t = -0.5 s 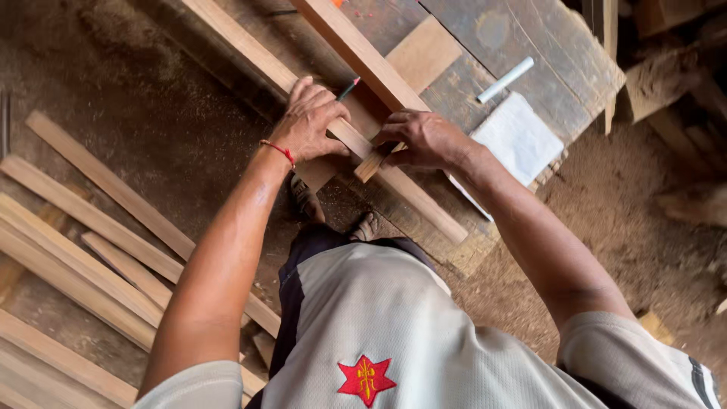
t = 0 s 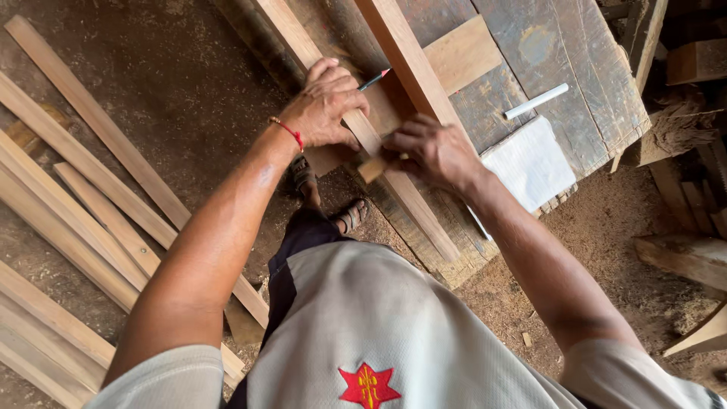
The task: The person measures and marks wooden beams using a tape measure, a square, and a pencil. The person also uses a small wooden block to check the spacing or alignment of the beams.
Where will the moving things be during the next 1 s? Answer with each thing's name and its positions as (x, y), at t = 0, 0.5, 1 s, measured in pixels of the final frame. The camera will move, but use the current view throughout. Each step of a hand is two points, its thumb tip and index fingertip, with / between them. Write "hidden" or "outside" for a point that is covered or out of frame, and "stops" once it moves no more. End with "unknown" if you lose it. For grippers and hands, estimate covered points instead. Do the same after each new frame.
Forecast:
small wooden block: (377, 166) (376, 162) (366, 143)
right hand: (392, 170)/(390, 146) (395, 167)/(391, 144) (381, 148)/(386, 122)

